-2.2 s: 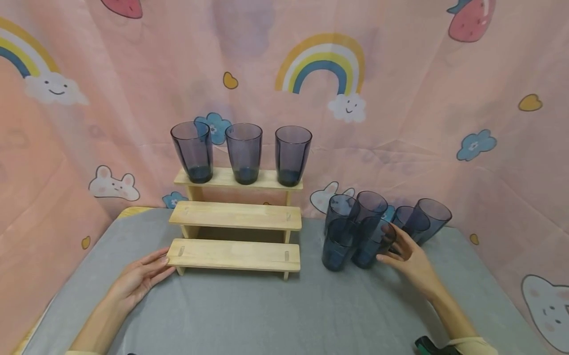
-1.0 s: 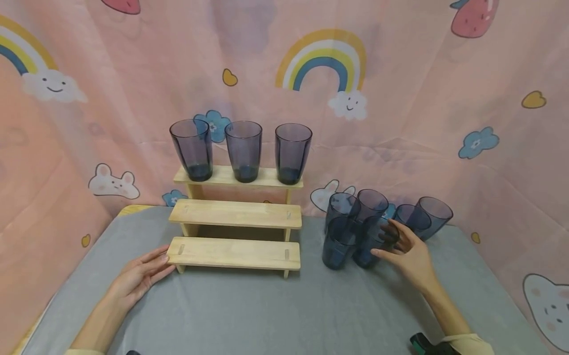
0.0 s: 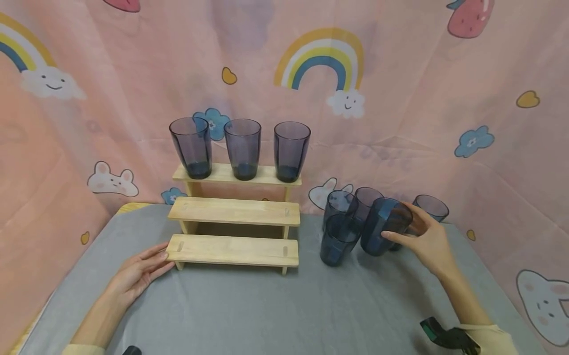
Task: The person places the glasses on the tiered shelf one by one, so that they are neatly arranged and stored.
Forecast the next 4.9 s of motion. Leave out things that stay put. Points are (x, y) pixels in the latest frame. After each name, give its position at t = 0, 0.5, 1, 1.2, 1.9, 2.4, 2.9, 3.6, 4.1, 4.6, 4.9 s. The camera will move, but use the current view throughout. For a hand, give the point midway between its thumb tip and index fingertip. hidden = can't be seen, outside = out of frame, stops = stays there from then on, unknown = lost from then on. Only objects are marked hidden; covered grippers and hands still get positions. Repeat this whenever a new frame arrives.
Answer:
dark blue translucent glass: (385, 227) (386, 206) (362, 191) (346, 189) (288, 188) (246, 190) (208, 188) (189, 191) stops
right hand: (401, 214) (398, 193) (375, 177) (359, 176) (301, 178) (260, 178) (220, 177) (201, 179) (207, 175) (242, 174) (280, 185)

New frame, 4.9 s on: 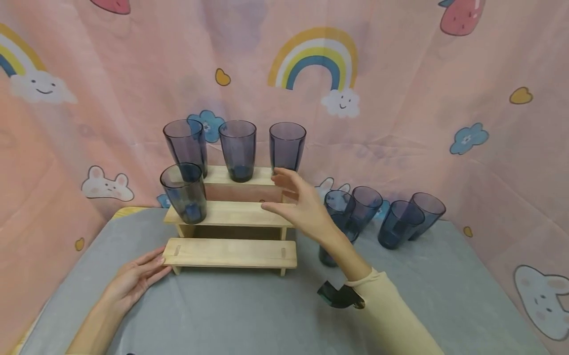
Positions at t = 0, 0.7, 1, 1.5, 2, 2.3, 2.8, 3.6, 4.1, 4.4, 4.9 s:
dark blue translucent glass: (333, 247) (333, 247) (333, 247) (338, 240) (339, 241) (338, 241) (339, 237) (330, 219) (311, 208) (292, 201) (261, 198)
right hand: (277, 186) (344, 203) (355, 212) (352, 229) (349, 231) (349, 231) (351, 229) (345, 208) (324, 198) (305, 192) (273, 188)

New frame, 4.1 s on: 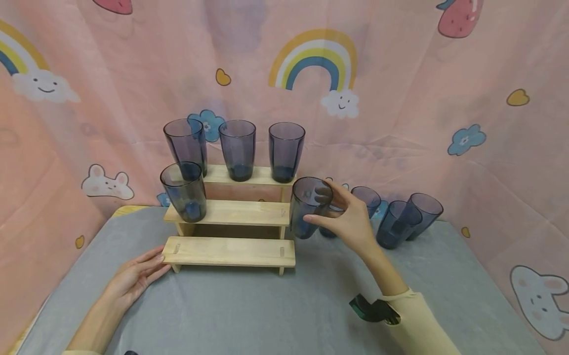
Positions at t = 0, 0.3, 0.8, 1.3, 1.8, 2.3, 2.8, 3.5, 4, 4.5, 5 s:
dark blue translucent glass: (309, 207) (291, 200) (260, 197) (240, 192) stops
right hand: (323, 197) (304, 191) (273, 187) (253, 179) (249, 180) (266, 188) (318, 196) (387, 204) (421, 211) (420, 217) (412, 218)

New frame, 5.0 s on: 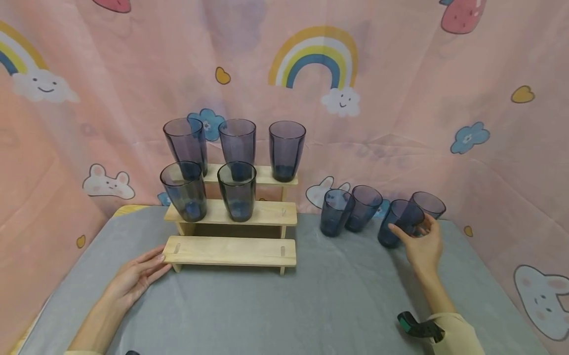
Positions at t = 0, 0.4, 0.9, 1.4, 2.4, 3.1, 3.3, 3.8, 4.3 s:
dark blue translucent glass: (400, 223) (398, 228) (393, 233) (389, 230) (340, 206) (298, 193) (290, 192) stops
right hand: (414, 217) (413, 221) (410, 225) (405, 220) (356, 195) (312, 182) (302, 181) (301, 181) (338, 172)

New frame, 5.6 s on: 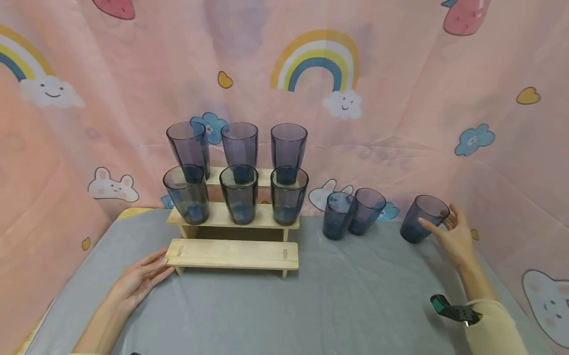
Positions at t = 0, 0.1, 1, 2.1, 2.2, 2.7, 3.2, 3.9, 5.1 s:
dark blue translucent glass: (424, 219) (424, 219) (424, 219) (415, 224) (413, 224) (385, 229) (348, 234) (287, 237) (185, 241)
right hand: (443, 209) (442, 210) (439, 211) (434, 214) (431, 214) (400, 218) (364, 225) (302, 229) (198, 230)

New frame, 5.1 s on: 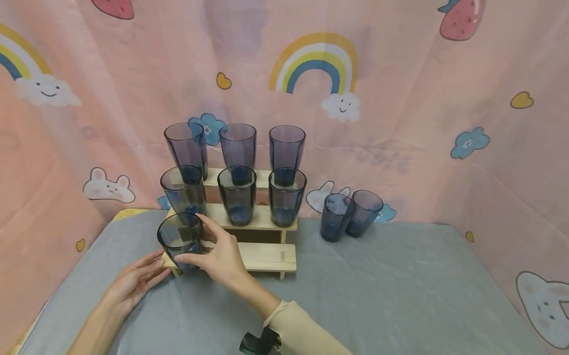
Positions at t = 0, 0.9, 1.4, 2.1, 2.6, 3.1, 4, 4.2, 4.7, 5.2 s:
dark blue translucent glass: (364, 213) (364, 213) (364, 213) (364, 213) (364, 213) (363, 213) (367, 218) (369, 223) (367, 230) (348, 227)
right hand: (196, 231) (192, 231) (206, 231) (306, 225) (369, 184) (382, 201) (380, 206) (382, 210) (378, 216) (360, 215)

